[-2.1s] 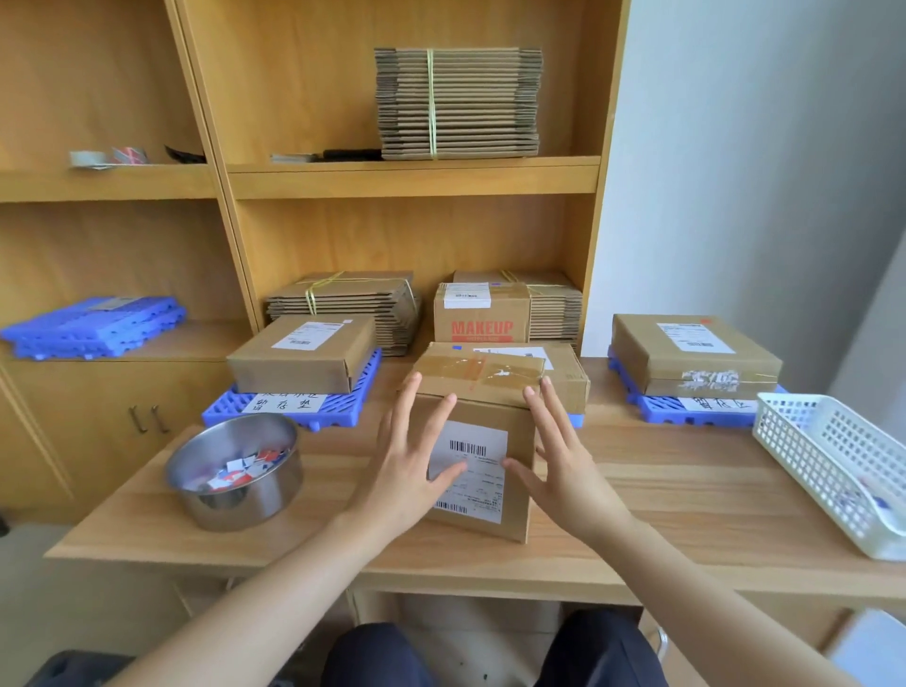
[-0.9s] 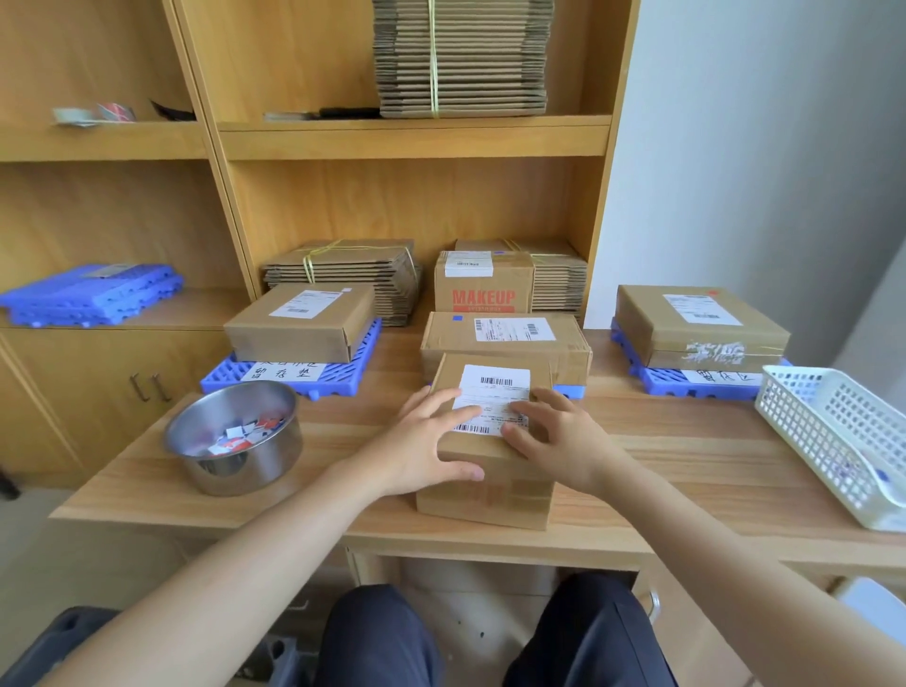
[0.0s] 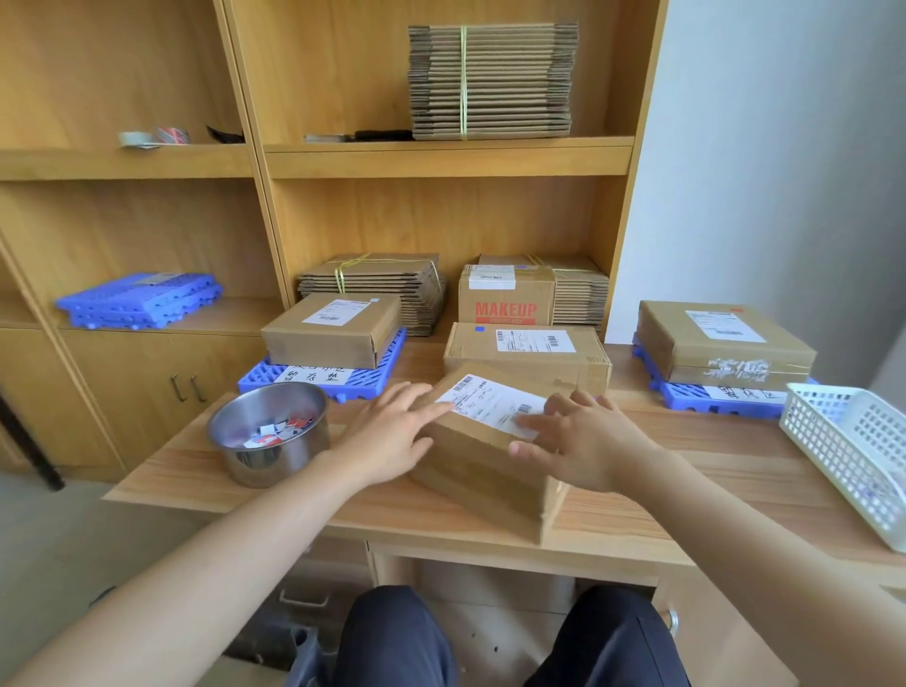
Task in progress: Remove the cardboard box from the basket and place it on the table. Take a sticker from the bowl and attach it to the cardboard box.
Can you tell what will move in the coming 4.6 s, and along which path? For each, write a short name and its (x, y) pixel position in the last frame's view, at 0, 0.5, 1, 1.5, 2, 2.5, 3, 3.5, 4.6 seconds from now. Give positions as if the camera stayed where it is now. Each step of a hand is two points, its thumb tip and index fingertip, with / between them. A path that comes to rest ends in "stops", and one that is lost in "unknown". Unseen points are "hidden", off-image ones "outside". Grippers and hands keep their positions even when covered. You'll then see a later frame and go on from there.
small taped cardboard box with shipping label: (493, 446) (500, 456) (513, 439) (508, 419) stops
left hand: (430, 436)/(446, 399) (503, 508)/(480, 422) (466, 464)/(479, 403) (401, 396)/(407, 377) (241, 416)/(250, 405) (234, 431)/(243, 423) (235, 424)/(245, 417) (320, 372)/(327, 375) (504, 356)/(503, 353)
right hand: (513, 444)/(518, 420) (527, 454)/(518, 410) (538, 459)/(533, 409) (461, 381)/(466, 376) (302, 400)/(306, 408) (288, 441)/(275, 437) (288, 429)/(285, 431) (359, 357)/(355, 360) (531, 356)/(527, 352)

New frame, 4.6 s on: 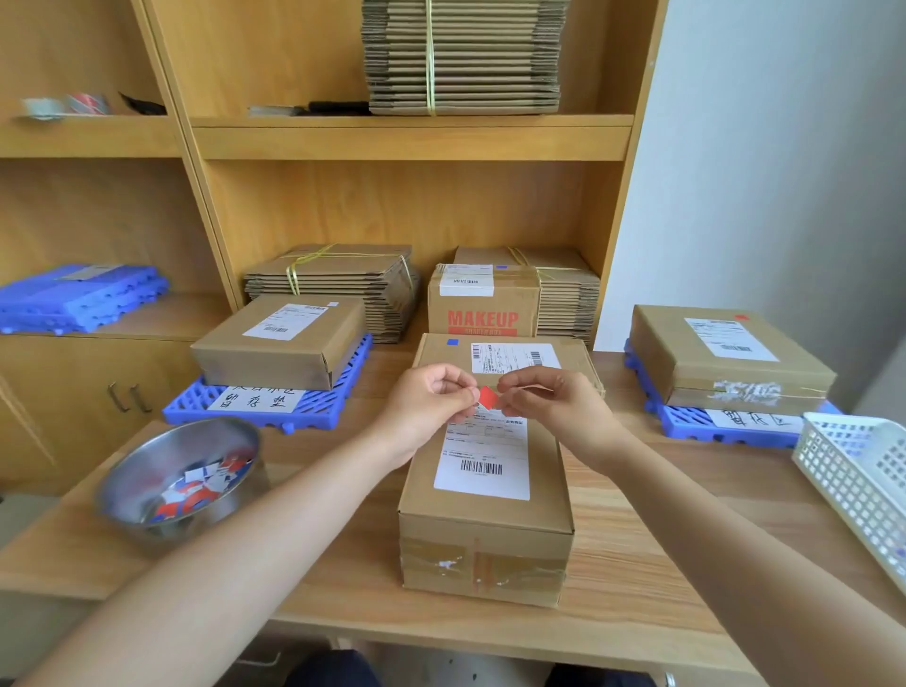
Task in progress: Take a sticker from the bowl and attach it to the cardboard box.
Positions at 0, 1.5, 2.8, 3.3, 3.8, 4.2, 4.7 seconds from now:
left hand: (475, 396)/(474, 392) (146, 466)/(163, 460) (151, 465)/(173, 460) stops
right hand: (509, 396)/(504, 391) (213, 468)/(205, 478) (212, 465)/(204, 468) (213, 466)/(200, 463) (238, 471)/(230, 470) (234, 485)/(234, 489) (220, 472)/(219, 485)

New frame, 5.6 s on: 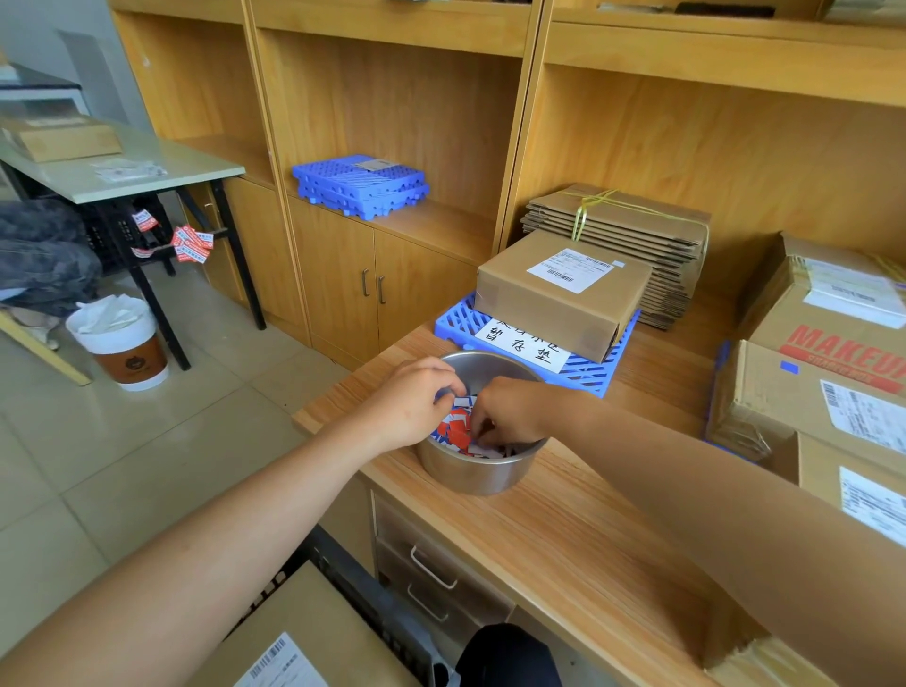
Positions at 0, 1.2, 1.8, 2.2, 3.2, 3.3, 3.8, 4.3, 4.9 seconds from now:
small white sticker: hidden (483, 405) (517, 398) (673, 422) outside outside outside outside outside
left hand: (447, 390)/(462, 392) (448, 383)/(462, 384) (495, 371)/(507, 380) (664, 419)/(663, 411) outside outside outside outside outside
right hand: (480, 439)/(478, 443) (479, 407)/(477, 398) (534, 395)/(528, 391) (697, 424)/(678, 421) outside outside outside outside outside

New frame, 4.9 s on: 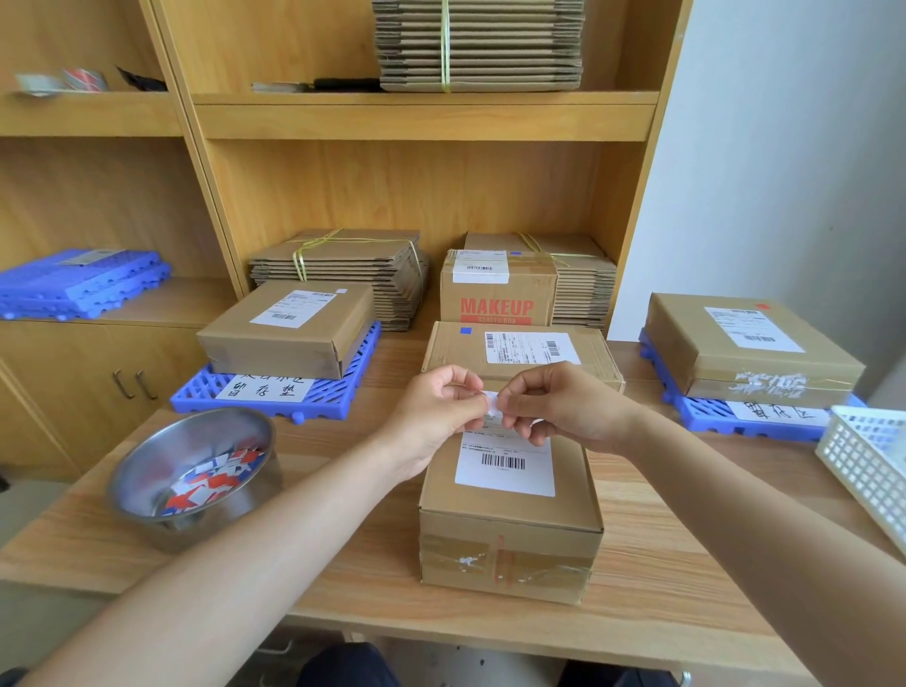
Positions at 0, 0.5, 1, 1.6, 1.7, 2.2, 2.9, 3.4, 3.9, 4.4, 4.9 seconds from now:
small white sticker: (493, 404) (492, 407) (499, 386) (496, 393) (495, 393) (498, 382) (495, 385) (570, 391) (767, 407) hidden hidden
sticker backing paper: hidden hidden hidden hidden hidden hidden hidden hidden (893, 420) outside hidden
left hand: (487, 405)/(482, 390) (488, 398)/(483, 388) (485, 387)/(493, 392) (496, 398)/(490, 404) (495, 400)/(487, 406) (486, 392)/(494, 394) (493, 388)/(495, 392) (570, 388)/(575, 391) (774, 410)/(771, 416) outside outside
right hand: (497, 405)/(501, 415) (494, 400)/(500, 412) (506, 391)/(509, 399) (502, 397)/(507, 410) (503, 398)/(506, 410) (507, 384)/(510, 396) (504, 389)/(503, 389) (583, 387)/(586, 397) (870, 423)/(869, 435) outside outside

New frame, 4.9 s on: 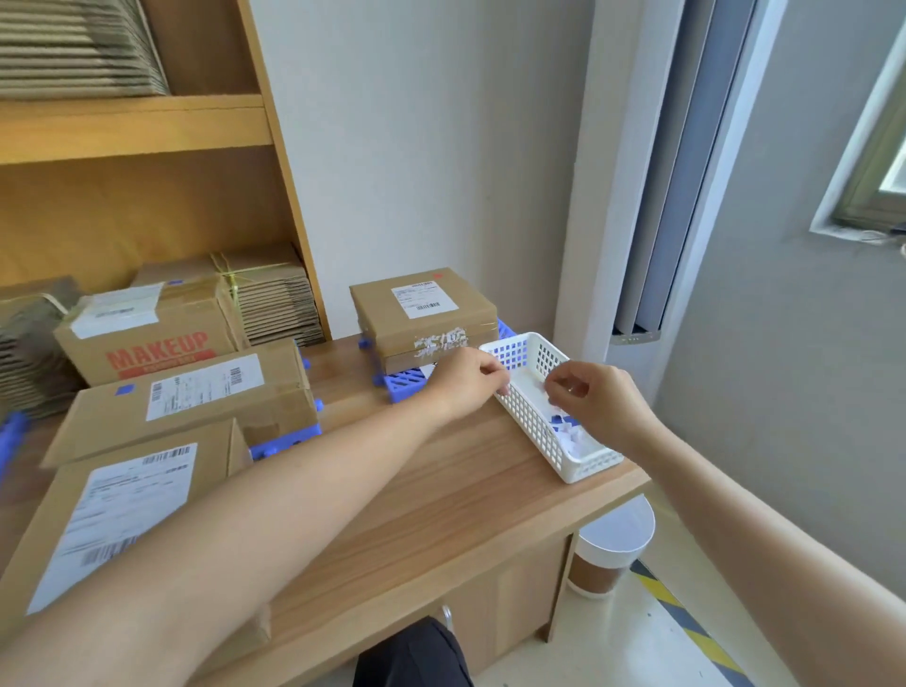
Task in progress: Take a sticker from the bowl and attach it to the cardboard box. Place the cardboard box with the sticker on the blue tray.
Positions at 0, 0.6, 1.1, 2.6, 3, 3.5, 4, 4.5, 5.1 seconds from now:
small white sticker: hidden (221, 426) (129, 451) (217, 430) stops
left hand: (498, 377)/(502, 390) (199, 412)/(212, 419) (118, 449)/(117, 439) (113, 452)/(129, 441) (107, 451)/(115, 421) (106, 455)/(116, 425) (106, 460)/(121, 434) (96, 465)/(116, 458) (90, 512)/(98, 468)
right hand: (545, 389)/(541, 396) (240, 431)/(236, 433) (151, 438)/(142, 451) (210, 436)/(242, 427) (211, 406)/(250, 398) (211, 422)/(223, 444) (211, 424)/(236, 452) (201, 430)/(234, 454) (150, 522)/(181, 431)

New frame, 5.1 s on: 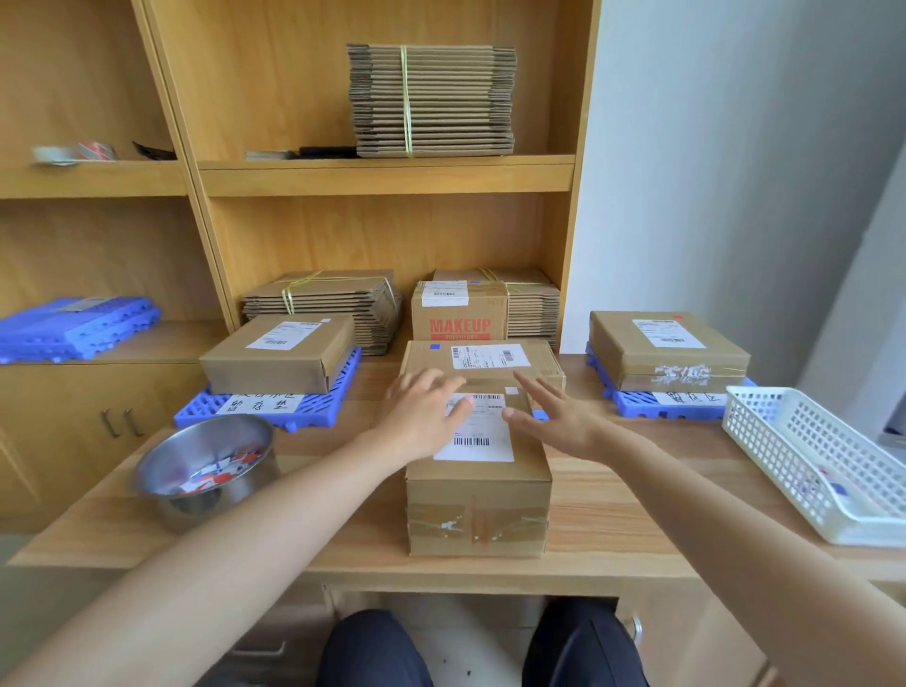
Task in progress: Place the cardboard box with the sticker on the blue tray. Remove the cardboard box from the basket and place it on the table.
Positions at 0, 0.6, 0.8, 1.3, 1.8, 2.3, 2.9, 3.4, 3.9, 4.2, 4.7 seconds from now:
small taped cardboard box with shipping label: (478, 469) (475, 466) (465, 464) (376, 377) (299, 325) (266, 321) (260, 313) stops
small white sticker: (511, 391) (511, 391) (501, 388) (410, 305) (331, 267) (298, 266) (291, 261) (290, 267) (290, 267) (290, 267) hidden
left hand: (469, 402)/(463, 381) (464, 524)/(453, 437) (455, 513)/(444, 433) (355, 409)/(341, 342) (271, 329)/(270, 285) (233, 317)/(239, 279) (219, 313)/(207, 266) (182, 348)/(199, 353) (22, 580)/(47, 563) outside outside
right hand: (504, 419)/(514, 372) (504, 524)/(497, 435) (493, 513)/(485, 432) (386, 402)/(385, 340) (301, 325)/(305, 286) (271, 308)/(273, 279) (269, 305)/(276, 274) (266, 327)/(250, 322) (74, 524)/(66, 520) outside outside

